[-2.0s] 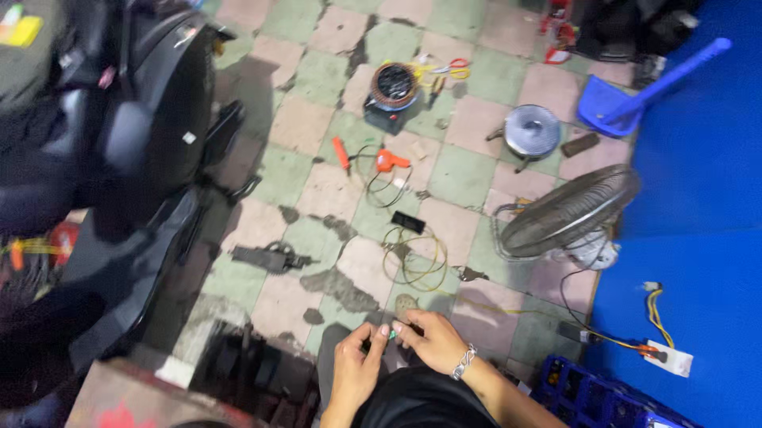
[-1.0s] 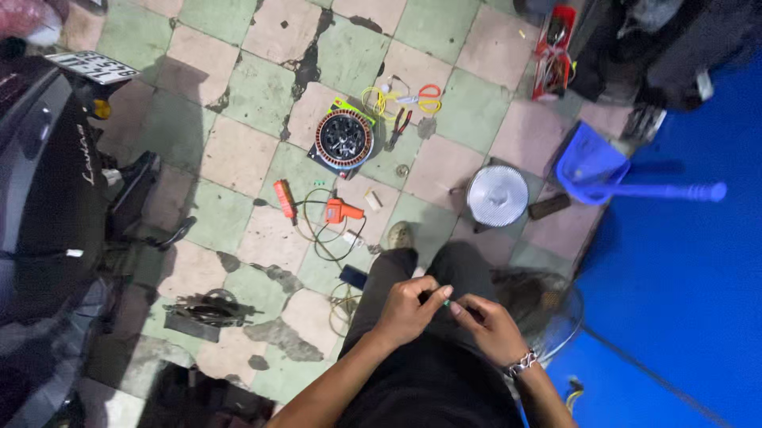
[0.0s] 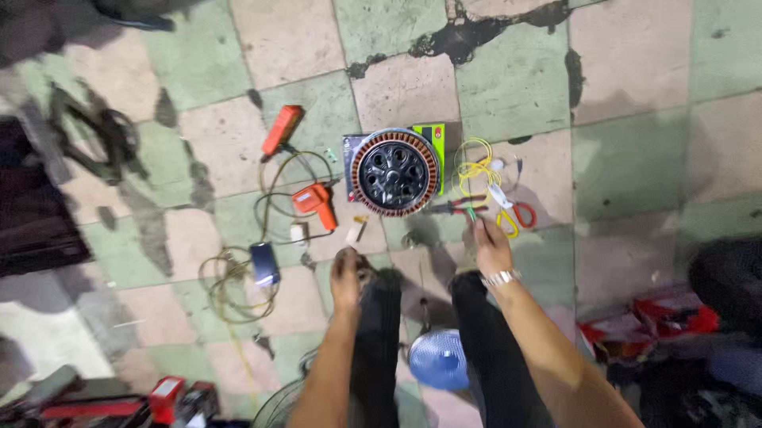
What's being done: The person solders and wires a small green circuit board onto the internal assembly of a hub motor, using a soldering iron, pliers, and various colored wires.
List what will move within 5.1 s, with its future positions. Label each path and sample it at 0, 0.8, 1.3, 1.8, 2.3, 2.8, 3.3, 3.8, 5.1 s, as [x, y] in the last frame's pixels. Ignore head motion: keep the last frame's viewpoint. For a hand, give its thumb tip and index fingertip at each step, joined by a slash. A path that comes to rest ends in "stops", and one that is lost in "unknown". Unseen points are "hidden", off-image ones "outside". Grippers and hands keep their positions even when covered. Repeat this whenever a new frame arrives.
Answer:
hub motor stator with copper coils: [394, 172] [396, 198] [399, 160] [391, 164] stops
short green circuit board: [472, 214] [438, 183] [431, 120] [422, 89] [448, 199] [448, 220] [468, 238] stops
long curved green circuit board: hidden [394, 121] hidden hidden hidden hidden [466, 225] stops
left hand: [352, 246]/[359, 250] [352, 219]/[367, 210] [363, 191]/[375, 183] [384, 192]/[390, 189] [401, 184]/[396, 175] [395, 208]/[388, 206] [449, 236]/[451, 229] stops
right hand: [475, 218]/[469, 214] [448, 188]/[447, 195] [438, 123]/[439, 130] [428, 102]/[428, 104] [459, 204]/[456, 200] [461, 224]/[456, 216] [480, 237]/[482, 231] [484, 236]/[486, 222] [482, 236]/[482, 228]

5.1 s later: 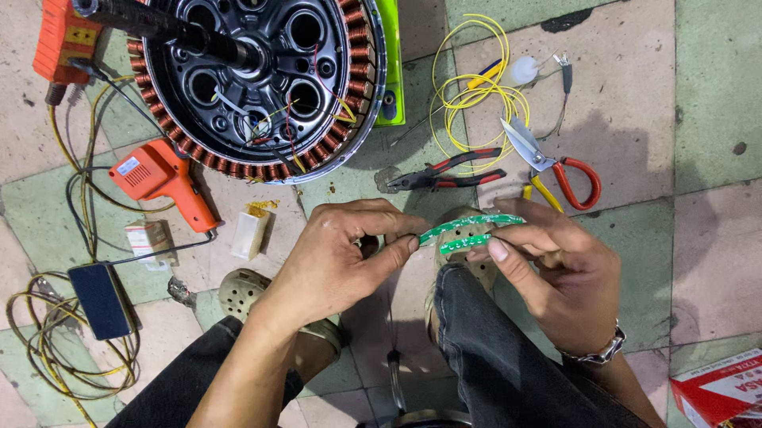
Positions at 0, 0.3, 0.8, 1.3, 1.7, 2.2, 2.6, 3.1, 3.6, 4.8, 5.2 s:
short green circuit board: [464, 244] [463, 244] [462, 242] [468, 241] [479, 238] stops
right hand: [497, 247]/[497, 226] [495, 248]/[498, 225] [496, 248]/[496, 222] [502, 249]/[499, 232] [513, 243]/[515, 216] [518, 240]/[520, 215] [516, 242]/[520, 212] [517, 241]/[523, 210] [515, 243]/[519, 217] [512, 240]/[519, 208] [514, 241]/[518, 218]

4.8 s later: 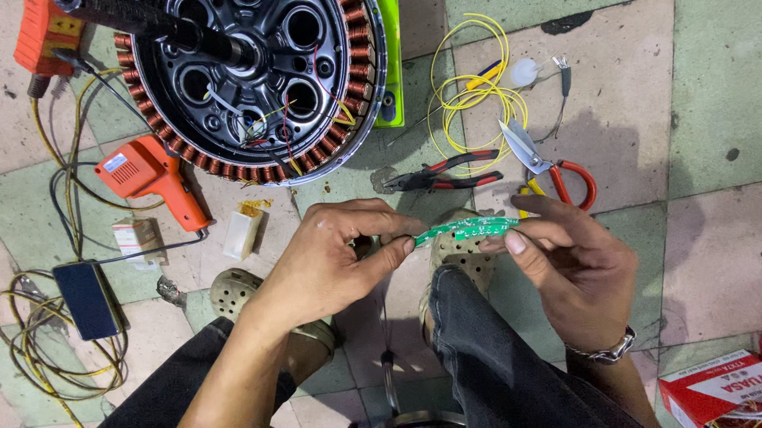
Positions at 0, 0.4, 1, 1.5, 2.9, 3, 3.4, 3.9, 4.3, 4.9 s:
short green circuit board: [480, 231] [480, 230] [480, 228] [480, 228] [458, 236] [457, 236] [455, 234] [446, 255] [369, 300] [339, 211]
long curved green circuit board: [463, 222] [463, 222] [463, 222] [463, 221] [462, 225] [462, 225] [461, 223] [456, 255] [363, 319] [294, 243]
left hand: [405, 247]/[416, 227] [407, 248]/[417, 226] [406, 248]/[416, 228] [406, 249]/[417, 228] [400, 253]/[415, 233] [400, 254]/[415, 233] [399, 252]/[414, 230] [393, 292]/[410, 260] [316, 364]/[309, 350] [265, 277]/[272, 265]
right hand: [513, 235]/[519, 203] [514, 237]/[518, 213] [514, 235]/[517, 212] [513, 236]/[515, 214] [492, 239]/[501, 197] [491, 239]/[500, 196] [489, 238]/[499, 194] [484, 262]/[488, 223] [404, 300]/[385, 250] [365, 219]/[363, 194]

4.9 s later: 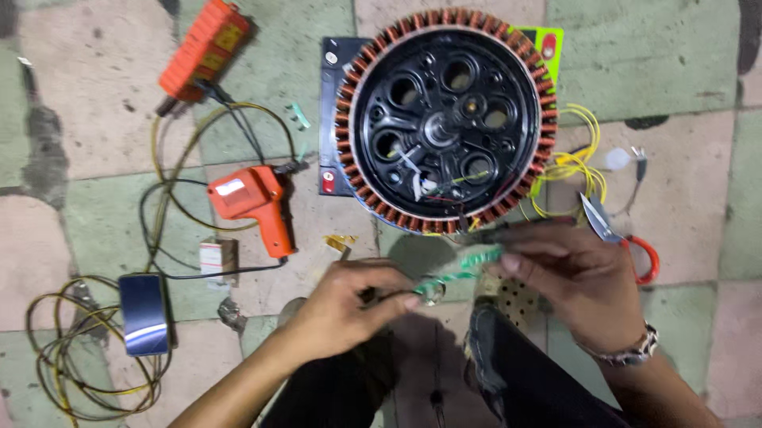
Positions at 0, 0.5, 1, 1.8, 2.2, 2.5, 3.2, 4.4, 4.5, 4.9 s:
short green circuit board: [480, 256] [516, 216] [470, 218] [460, 222] [457, 221] [452, 223] [451, 227] [450, 224] [449, 224] [455, 222]
long curved green circuit board: [443, 279] [398, 261] [405, 253] stops
left hand: [416, 307]/[415, 297] [396, 275]/[389, 256] [423, 254]/[410, 211] [445, 241]/[436, 215] [442, 241]/[435, 217] [442, 246]/[436, 216] [437, 246]/[429, 221] [441, 250]/[431, 215] stops
right hand: [510, 267]/[504, 244] [543, 227]/[552, 209] [505, 228]/[513, 216] [495, 224]/[498, 212] [500, 242]/[509, 209] [492, 254]/[500, 222] [483, 272]/[503, 215] [471, 281]/[491, 218] [471, 282]/[492, 219] [480, 281]/[511, 212]

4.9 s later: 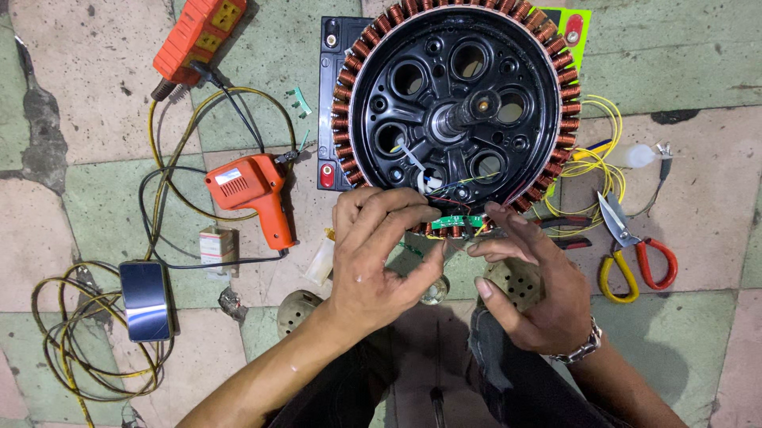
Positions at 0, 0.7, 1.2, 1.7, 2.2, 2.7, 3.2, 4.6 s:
short green circuit board: [456, 221] [457, 221] [455, 221] [456, 218] [388, 289] [337, 318] [351, 329] [358, 348]
left hand: [439, 250]/[430, 214] [417, 248]/[424, 210] [427, 231]/[430, 213] [423, 228]/[425, 214] [357, 310]/[369, 280] [318, 344]/[316, 315] [322, 353]/[305, 343] [319, 377]/[299, 380]
right hand: [481, 281]/[515, 211] [486, 278]/[526, 218] [481, 280]/[514, 218] [486, 277]/[521, 215] [416, 296]/[418, 274] [366, 325]/[372, 304] [383, 333]/[375, 304] [386, 350]/[375, 317]

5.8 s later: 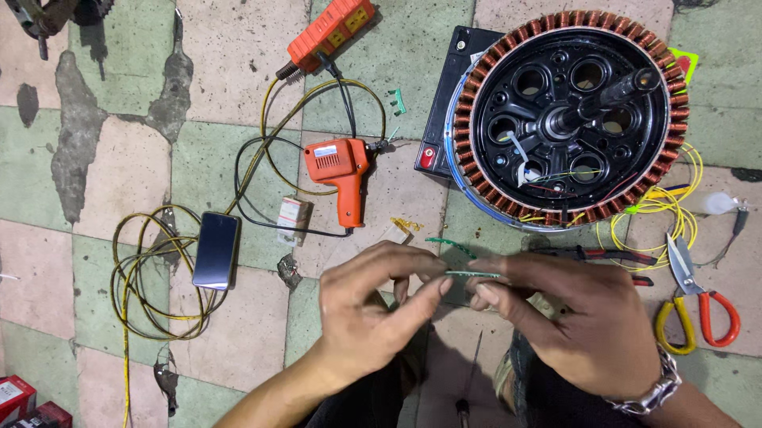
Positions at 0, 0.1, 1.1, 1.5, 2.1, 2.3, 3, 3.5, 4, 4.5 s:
short green circuit board: [472, 273] [470, 273] [465, 265] [464, 265] [464, 266] [465, 266] [466, 268] [469, 296] [468, 300] [469, 304]
left hand: [440, 287]/[437, 268] [439, 285]/[437, 266] [439, 278]/[437, 260] [439, 277]/[439, 258] [442, 279]/[439, 260] [441, 279]/[437, 261] [440, 281]/[436, 264] [429, 320]/[440, 313] [424, 325]/[442, 318] [421, 319]/[438, 317]
right hand: [487, 299]/[481, 265] [488, 294]/[477, 264] [482, 284]/[471, 268] [477, 281]/[470, 277] [480, 280]/[472, 279] [483, 281]/[477, 279] [481, 284]/[474, 275] [493, 298]/[471, 278] [495, 298]/[481, 275] [495, 309]/[494, 305]

